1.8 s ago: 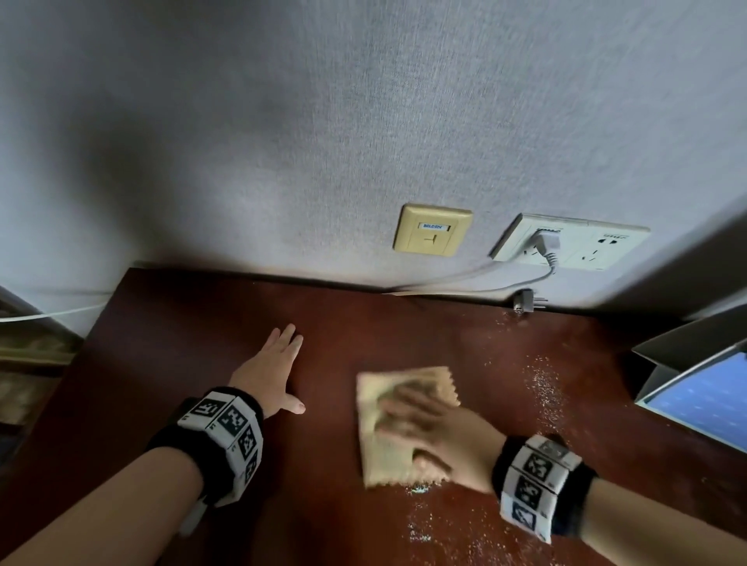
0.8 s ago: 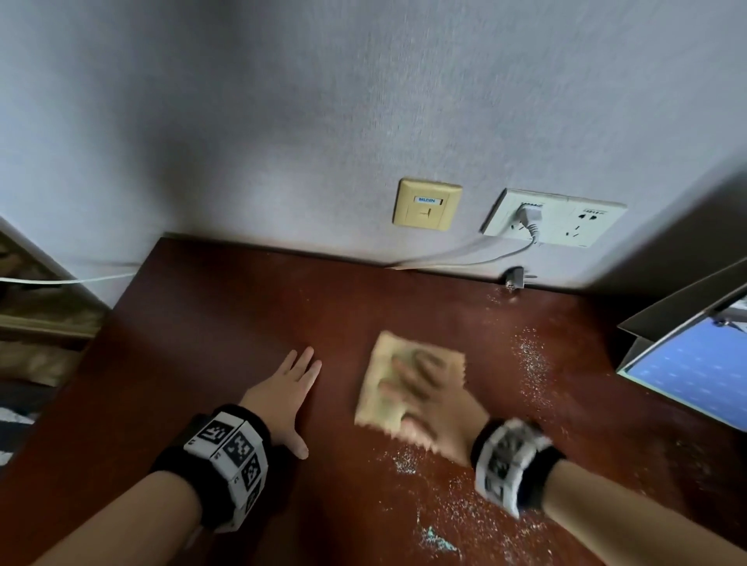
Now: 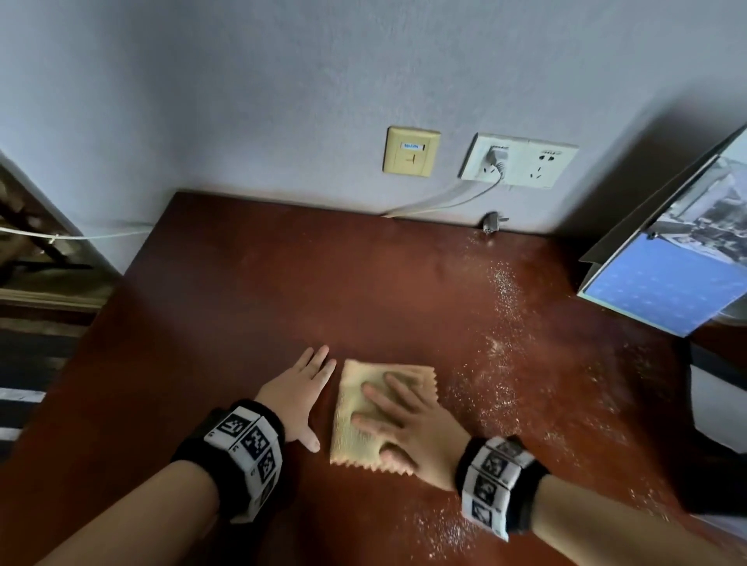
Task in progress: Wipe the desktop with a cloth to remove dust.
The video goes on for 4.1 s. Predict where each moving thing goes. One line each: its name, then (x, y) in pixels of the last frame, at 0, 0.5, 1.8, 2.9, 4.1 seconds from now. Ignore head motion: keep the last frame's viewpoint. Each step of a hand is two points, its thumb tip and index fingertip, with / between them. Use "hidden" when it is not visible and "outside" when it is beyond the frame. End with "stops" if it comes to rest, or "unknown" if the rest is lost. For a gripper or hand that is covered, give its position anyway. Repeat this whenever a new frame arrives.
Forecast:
yellow cloth with zigzag edges: (383, 415) (382, 418) outside outside (396, 460)
left hand: (318, 441)/(335, 351) (309, 451)/(327, 364) (280, 536)/(300, 440) (424, 561)/(440, 523) (421, 492)/(407, 426)
right hand: (383, 453)/(360, 409) (379, 447)/(346, 406) outside outside (563, 519)/(550, 451)

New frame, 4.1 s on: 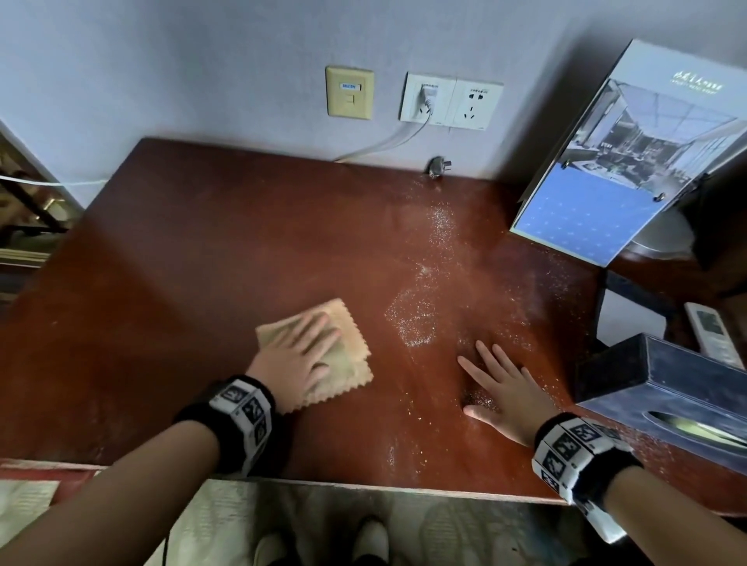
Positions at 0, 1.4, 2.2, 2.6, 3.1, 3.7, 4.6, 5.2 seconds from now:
yellow cloth with zigzag edges: (317, 354) (385, 393) (400, 356) (407, 350) (389, 311) (398, 257) (406, 200) (416, 220)
left hand: (333, 374)/(333, 332) (378, 409)/(386, 374) (410, 362)/(407, 305) (379, 346)/(386, 272) (338, 275)/(345, 224) (361, 257)/(359, 207) (363, 251)/(357, 190) (363, 250)/(358, 190)
right hand: (462, 405)/(459, 353) (473, 398)/(472, 335) (464, 356)/(451, 337) (409, 390)/(379, 361) (403, 328)/(376, 321) (400, 271)/(373, 248) (396, 209)/(381, 188) (408, 228)/(393, 208)

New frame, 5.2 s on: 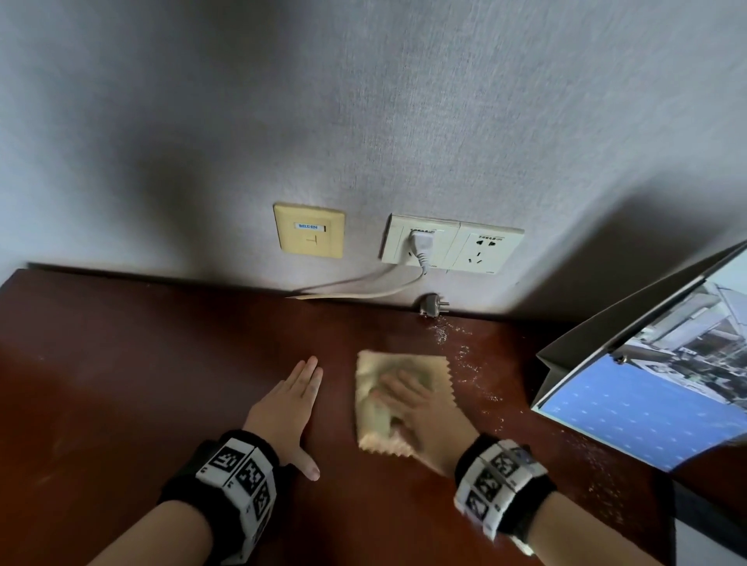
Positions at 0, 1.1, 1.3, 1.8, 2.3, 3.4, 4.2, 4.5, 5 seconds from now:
yellow cloth with zigzag edges: (403, 403) (482, 354) (461, 360) (407, 345) (446, 437) (437, 500) (400, 538) outside outside
left hand: (325, 466)/(321, 356) (331, 442)/(326, 347) (329, 442)/(325, 348) (330, 443)/(325, 349) (328, 442)/(325, 351) outside/(471, 522) outside outside outside
right hand: (392, 416)/(371, 381) (465, 365)/(453, 329) (450, 371)/(422, 341) (403, 361)/(374, 334) (452, 471)/(414, 435) (543, 528)/(509, 462) outside outside outside

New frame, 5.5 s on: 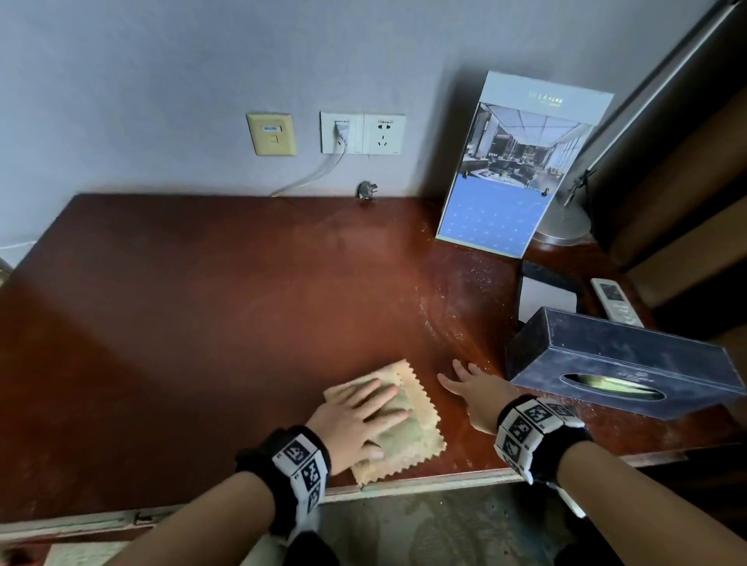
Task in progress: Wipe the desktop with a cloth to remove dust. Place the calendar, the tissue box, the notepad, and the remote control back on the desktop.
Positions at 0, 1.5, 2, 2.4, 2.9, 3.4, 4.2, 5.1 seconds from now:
yellow cloth with zigzag edges: (388, 421) (366, 344) (362, 317) stops
blue standing desk calendar: (510, 173) (510, 173) (510, 173) (507, 183) (490, 164) (277, 180) (172, 230) (157, 240)
left hand: (386, 445)/(408, 406) (359, 340)/(389, 325) (461, 128)/(472, 52) (508, 139)/(512, 68) (489, 107)/(481, 25) (207, 95)/outside (12, 162)/outside (411, 163)/(419, 136)
right hand: (477, 403)/(435, 367) (382, 328)/(373, 309) (538, 91)/(571, 28) (547, 126)/(600, 86) (523, 88)/(575, 28) (259, 86)/(299, 22) (119, 156)/(109, 62) (447, 210)/(442, 166)

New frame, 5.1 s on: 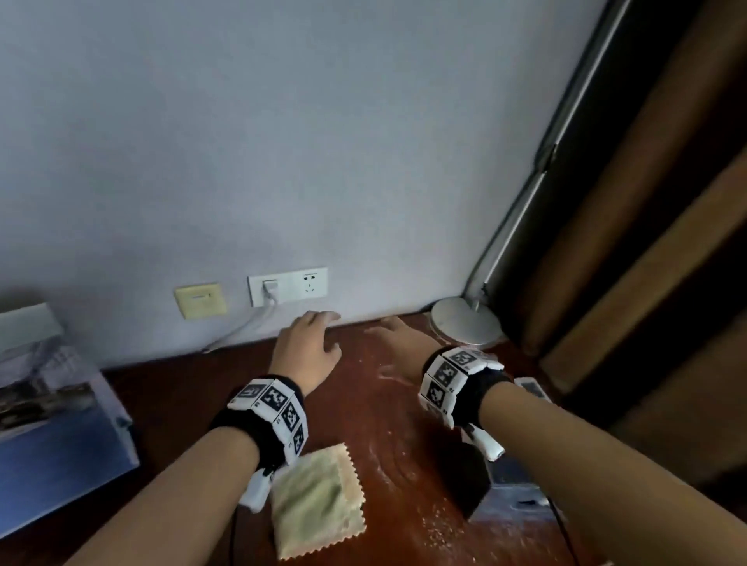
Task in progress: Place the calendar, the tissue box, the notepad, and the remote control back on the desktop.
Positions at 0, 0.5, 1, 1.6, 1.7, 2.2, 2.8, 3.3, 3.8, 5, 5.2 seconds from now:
dark rectangular tissue box: (504, 484) (568, 479) (538, 456) (243, 456) (175, 480) (34, 561) (94, 533) stops
notepad in black holder: (481, 402) (481, 402) (481, 402) (481, 402) (481, 402) (481, 402) (481, 402) (481, 402) (484, 418) (344, 371) (284, 381)
left hand: (337, 341)/(340, 314) (573, 484)/(547, 414) (511, 466)/(501, 410) (211, 495)/(204, 444) (131, 531)/(126, 473) outside (108, 482)/(102, 453) (375, 401)/(382, 399) (484, 441)/(466, 396) (361, 391)/(326, 357) (293, 392)/(257, 363)
right hand: (377, 373)/(365, 330) (606, 508)/(548, 426) (576, 470)/(527, 412) (285, 448)/(236, 412) (218, 469)/(165, 435) (80, 550)/(23, 510) (120, 490)/(112, 460) (421, 414)/(417, 413) (506, 463)/(509, 407) (358, 404)/(359, 341) (295, 413)/(297, 349)

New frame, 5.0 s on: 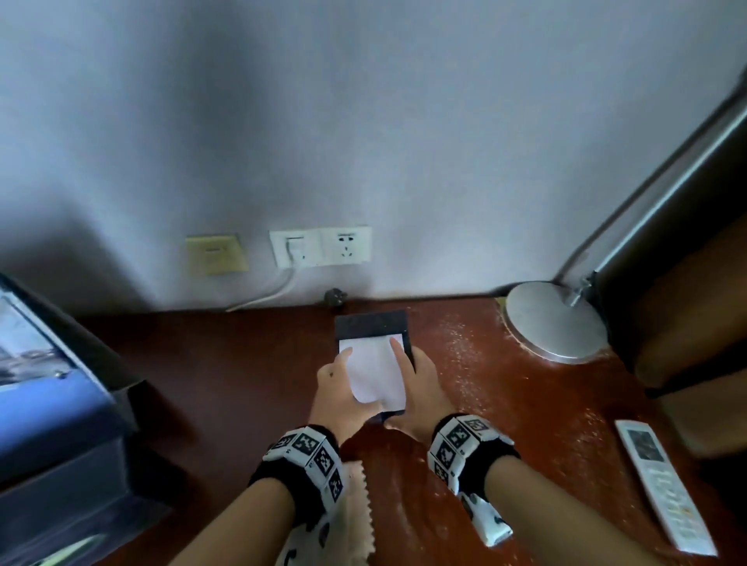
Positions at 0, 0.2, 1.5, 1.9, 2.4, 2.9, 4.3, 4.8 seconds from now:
yellow cloth with zigzag edges: (342, 523) (342, 523) (342, 523) (342, 523) (342, 523) (342, 523) (342, 523) (322, 510)
notepad in black holder: (375, 364) (302, 363) (257, 379) stops
white remote control: (664, 485) (664, 485) (664, 485) (664, 485) (647, 473) (622, 462) outside outside
left hand: (386, 405)/(350, 348) (302, 387)/(268, 342) (293, 337)/(291, 314) (495, 383)/(499, 361) (630, 472)/(614, 436) (616, 451)/(603, 412) outside outside/(119, 563)
right hand: (380, 419)/(395, 335) (302, 411)/(318, 330) (307, 348)/(313, 348) (538, 393)/(526, 371) (634, 484)/(662, 461) (612, 483)/(633, 455) outside (273, 565)/(269, 513)

